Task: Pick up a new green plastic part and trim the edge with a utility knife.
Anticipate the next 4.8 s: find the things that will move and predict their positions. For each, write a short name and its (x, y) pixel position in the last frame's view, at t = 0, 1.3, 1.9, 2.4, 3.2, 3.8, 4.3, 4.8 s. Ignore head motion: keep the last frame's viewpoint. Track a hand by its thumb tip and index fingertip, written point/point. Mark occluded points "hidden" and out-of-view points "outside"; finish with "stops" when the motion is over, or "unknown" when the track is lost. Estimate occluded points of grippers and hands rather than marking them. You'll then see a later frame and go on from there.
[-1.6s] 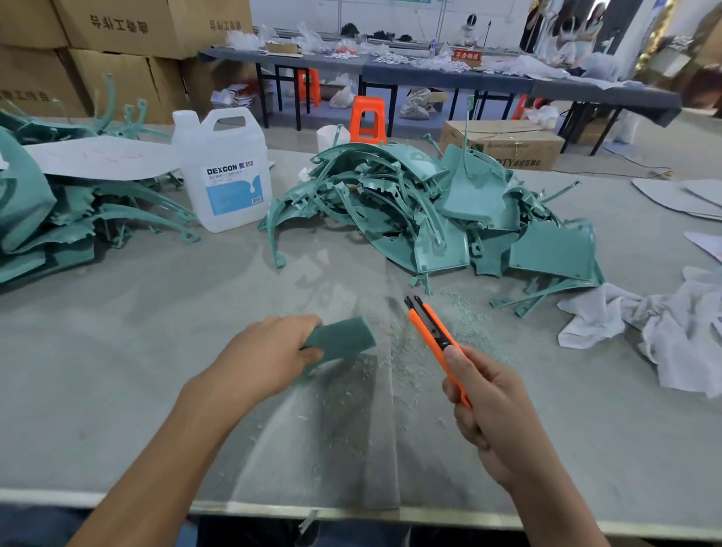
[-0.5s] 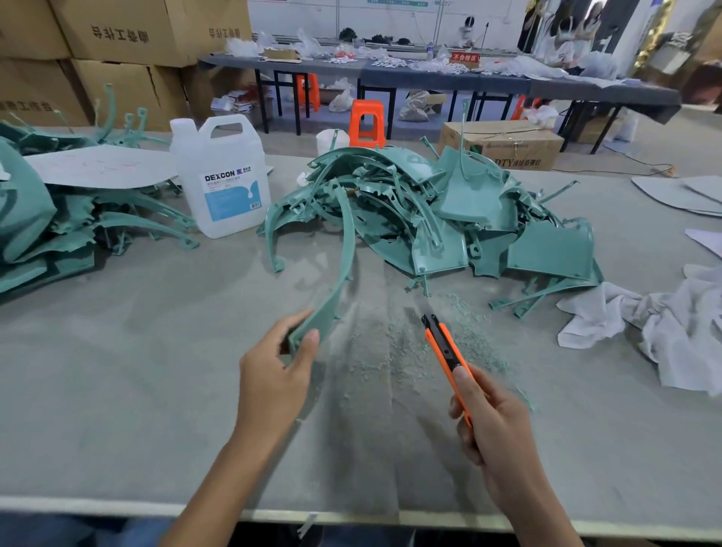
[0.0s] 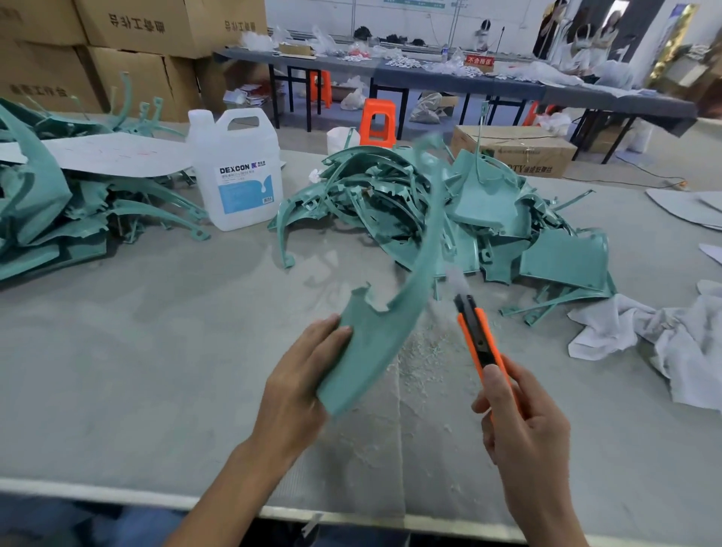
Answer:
orange utility knife: (481, 341) (453, 356) (472, 271) (495, 256) (426, 293) (404, 274) (432, 301) (463, 346)
green plastic part with curved arm: (375, 338) (372, 318) (346, 325) (309, 283) (286, 264) (282, 285) (255, 280) (236, 286)
left hand: (334, 373)/(343, 328) (371, 329)/(366, 353) (336, 356)/(350, 358) (300, 313)/(307, 323) (293, 303)/(298, 330) (264, 316)/(273, 325) (226, 316)/(221, 347) (233, 307)/(236, 327)
right hand: (494, 371)/(483, 352) (470, 394)/(457, 372) (484, 290)/(473, 284) (499, 278)/(490, 276) (448, 312)/(430, 294) (415, 298)/(407, 308) (436, 311)/(437, 318) (473, 373)/(471, 363)

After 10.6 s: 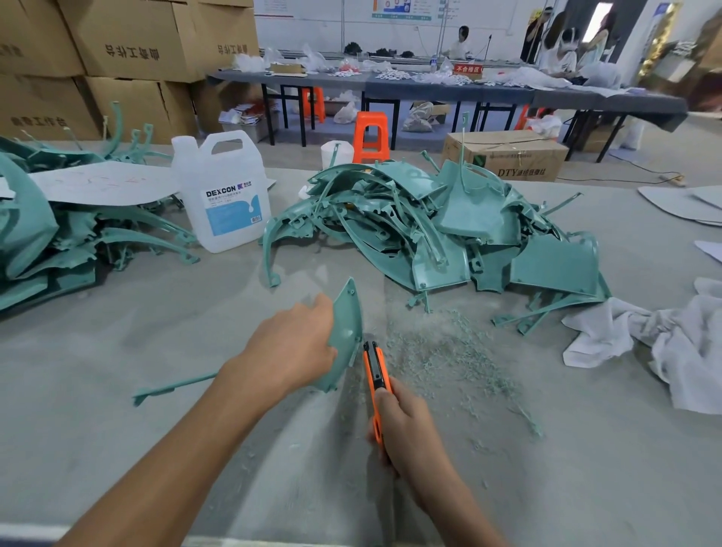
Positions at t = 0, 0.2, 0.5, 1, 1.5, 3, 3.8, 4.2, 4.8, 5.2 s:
orange utility knife: (377, 381) (376, 369) (393, 337) (407, 335) (440, 366) (425, 375) (400, 381) (393, 384) (454, 364) (456, 365)
green plastic part with curved arm: (344, 333) (347, 332) (347, 334) (335, 342) (350, 376) (348, 339) (352, 331) (355, 328) (347, 341) (314, 343)
left hand: (328, 337)/(317, 319) (326, 337)/(319, 320) (328, 340)/(320, 320) (329, 348)/(308, 329) (356, 418)/(340, 345) (339, 344)/(333, 333) (323, 353)/(335, 343) (328, 347)/(340, 342) (312, 359)/(326, 337) (281, 350)/(283, 365)
right hand: (380, 395)/(371, 409) (377, 381)/(363, 392) (393, 354)/(373, 356) (407, 347)/(394, 332) (436, 395)/(441, 378) (430, 402)/(430, 389) (411, 416)/(415, 391) (398, 419)/(404, 389) (449, 392)/(456, 377) (449, 394)/(459, 380)

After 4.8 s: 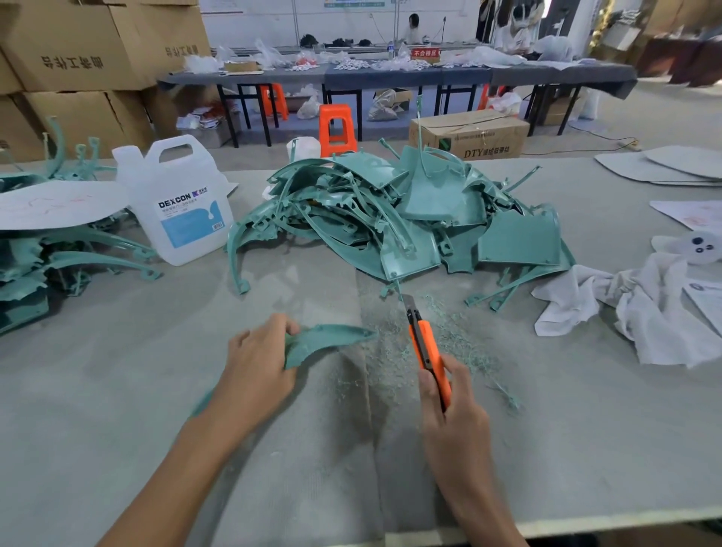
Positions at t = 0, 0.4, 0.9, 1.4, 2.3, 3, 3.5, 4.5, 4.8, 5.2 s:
orange utility knife: (426, 350) (429, 350) (425, 352) (443, 347) (402, 365) (376, 385) (374, 389) (378, 386) stops
green plastic part with curved arm: (319, 339) (287, 346) (253, 319) (274, 361) (305, 367) (301, 361) (302, 364) (318, 359) stops
left hand: (286, 362)/(297, 338) (253, 358)/(257, 373) (275, 350)/(241, 331) (253, 366)/(250, 344) (330, 404)/(301, 368) (307, 399)/(302, 351) (304, 409)/(307, 357) (337, 396)/(302, 358) stops
right hand: (424, 378)/(430, 362) (424, 379)/(433, 364) (422, 381)/(428, 366) (438, 375)/(441, 362) (406, 391)/(410, 375) (385, 406)/(386, 394) (386, 410)/(384, 394) (391, 405)/(390, 389) stops

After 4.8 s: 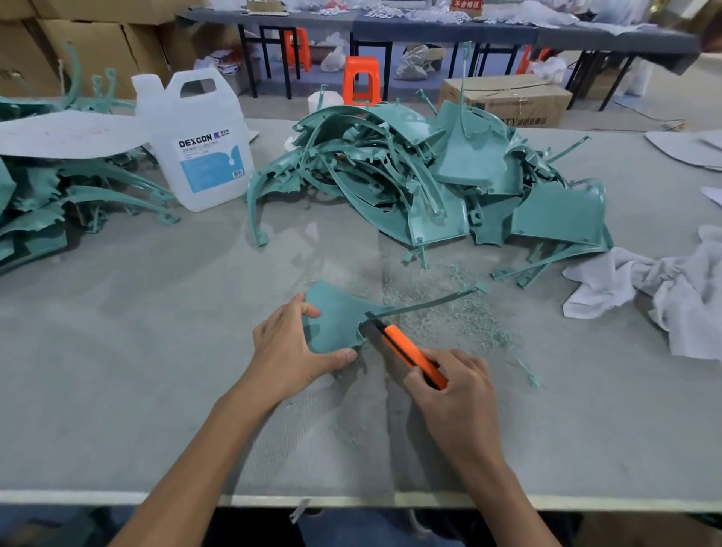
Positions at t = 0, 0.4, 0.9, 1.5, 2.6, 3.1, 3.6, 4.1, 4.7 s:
orange utility knife: (405, 348) (400, 350) (408, 343) (480, 314) (445, 334) (492, 328) (484, 327) (434, 338) (441, 334)
green plastic part with curved arm: (336, 318) (337, 318) (335, 322) (342, 328) (343, 329) (288, 338) (269, 345) (265, 281) (262, 281)
left hand: (355, 354)/(319, 316) (355, 353)/(320, 314) (356, 353)/(328, 314) (364, 359)/(332, 330) (367, 358)/(334, 330) (312, 368)/(283, 328) (389, 292)/(382, 306) (365, 317)/(367, 308) (371, 315)/(368, 310)
right hand: (413, 368)/(412, 356) (411, 373)/(410, 358) (416, 367)/(418, 348) (481, 341)/(494, 323) (456, 358)/(457, 332) (490, 357)/(502, 345) (484, 355)/(493, 340) (444, 362)/(447, 338) (453, 353)/(450, 335)

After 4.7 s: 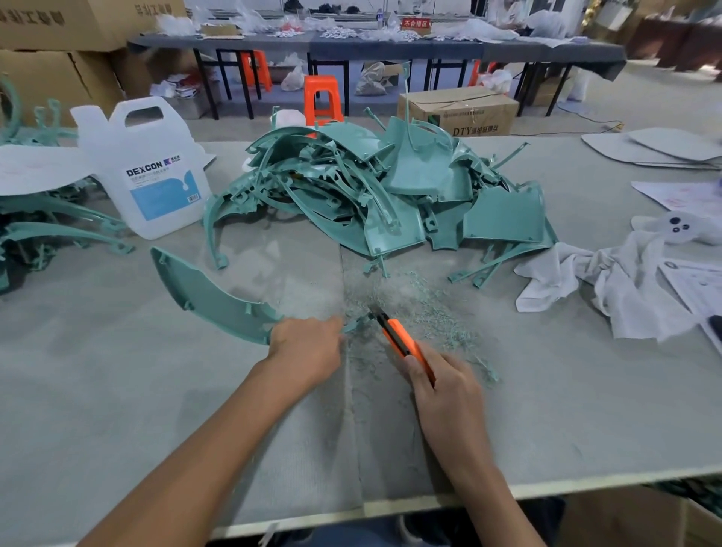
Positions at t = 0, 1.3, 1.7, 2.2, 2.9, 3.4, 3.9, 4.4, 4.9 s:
orange utility knife: (400, 339) (431, 334) (396, 341) (301, 385) (363, 278) (310, 312) (326, 273) (361, 282) (281, 307)
green plastic part with curved arm: (220, 305) (206, 321) (246, 353) (244, 353) (244, 349) (258, 327) (263, 326) (246, 332) (248, 337)
left hand: (333, 328)/(332, 323) (188, 319)/(175, 314) (258, 379)/(243, 326) (249, 385)/(234, 327) (243, 382)/(234, 326) (254, 356)/(244, 308) (256, 354)/(245, 308) (241, 360)/(243, 311) (243, 365)/(243, 317)
right hand: (413, 357)/(410, 339) (439, 349)/(442, 335) (404, 363)/(403, 343) (317, 408)/(311, 390) (362, 281)/(375, 299) (323, 324)/(321, 321) (336, 278)/(350, 295) (364, 288)/(377, 296) (296, 315)/(293, 314)

